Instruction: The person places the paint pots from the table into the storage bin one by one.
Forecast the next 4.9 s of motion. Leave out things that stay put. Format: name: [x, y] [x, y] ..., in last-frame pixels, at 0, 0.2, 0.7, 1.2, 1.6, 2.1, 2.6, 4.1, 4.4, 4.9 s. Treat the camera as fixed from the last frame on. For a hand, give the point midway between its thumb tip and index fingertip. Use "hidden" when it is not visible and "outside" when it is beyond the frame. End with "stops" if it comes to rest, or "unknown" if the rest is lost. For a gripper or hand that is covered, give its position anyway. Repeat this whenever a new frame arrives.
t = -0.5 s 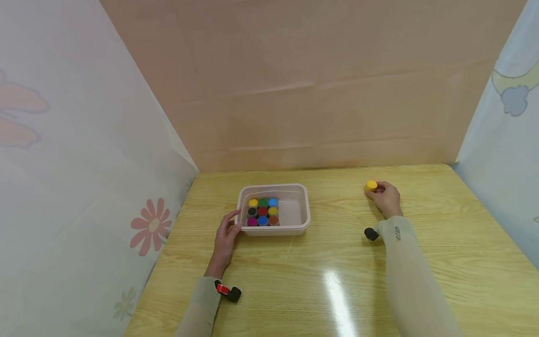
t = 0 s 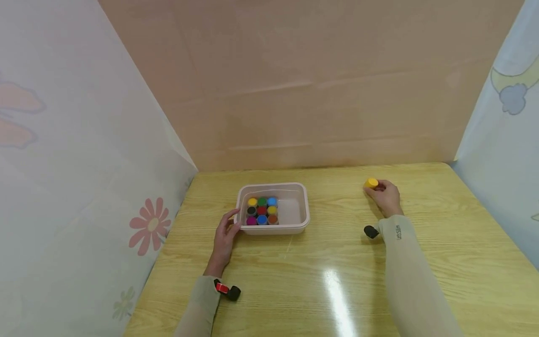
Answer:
yellow paint pot: [371, 184] [370, 182] [353, 173] [329, 172] [316, 176] [302, 185] [292, 189] [282, 196] stops
right hand: [376, 186] [375, 184] [357, 175] [333, 174] [321, 179] [306, 186] [297, 190] [283, 198] stops

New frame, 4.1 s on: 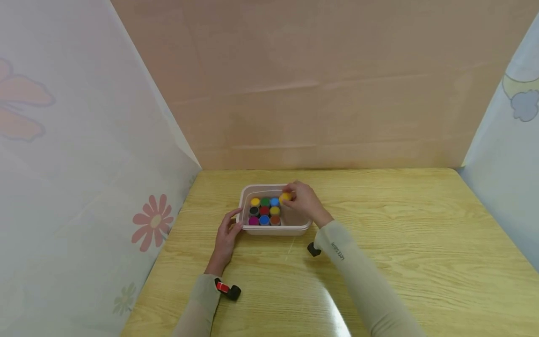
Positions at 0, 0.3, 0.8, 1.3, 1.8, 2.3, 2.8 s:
right hand: [286, 199] [286, 200] [288, 202] [288, 204] [289, 203] [298, 198] [310, 206]

